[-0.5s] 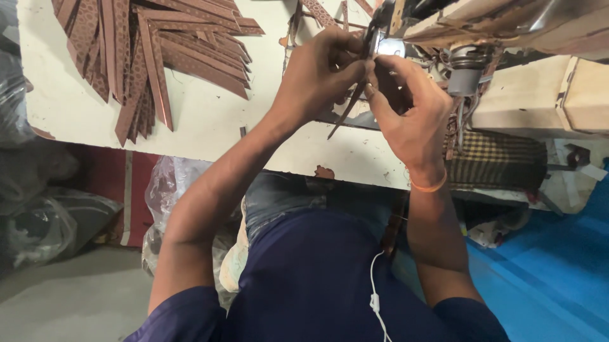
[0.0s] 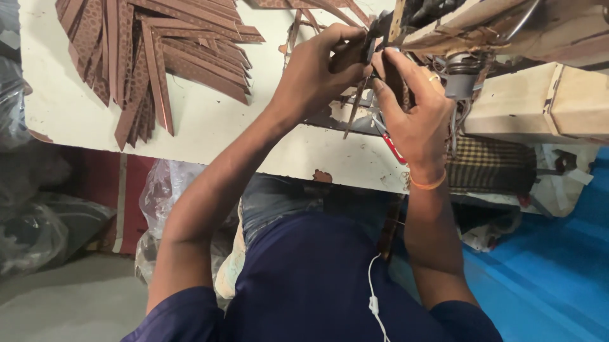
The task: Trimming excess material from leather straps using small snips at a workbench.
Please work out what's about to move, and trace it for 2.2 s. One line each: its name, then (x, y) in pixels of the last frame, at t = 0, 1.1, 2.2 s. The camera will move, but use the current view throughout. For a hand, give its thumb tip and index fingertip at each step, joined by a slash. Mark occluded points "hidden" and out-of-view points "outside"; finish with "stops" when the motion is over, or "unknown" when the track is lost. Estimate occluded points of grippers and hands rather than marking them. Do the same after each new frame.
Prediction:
brown patterned leather strap: (361, 91) (382, 96) (389, 93)
red-handled snips: (390, 143) (390, 143) (338, 112)
left hand: (366, 68)/(360, 35) (366, 102)/(347, 56) (306, 107)/(296, 101)
right hand: (377, 81)/(391, 50) (423, 124)/(430, 113) (346, 109)/(332, 124)

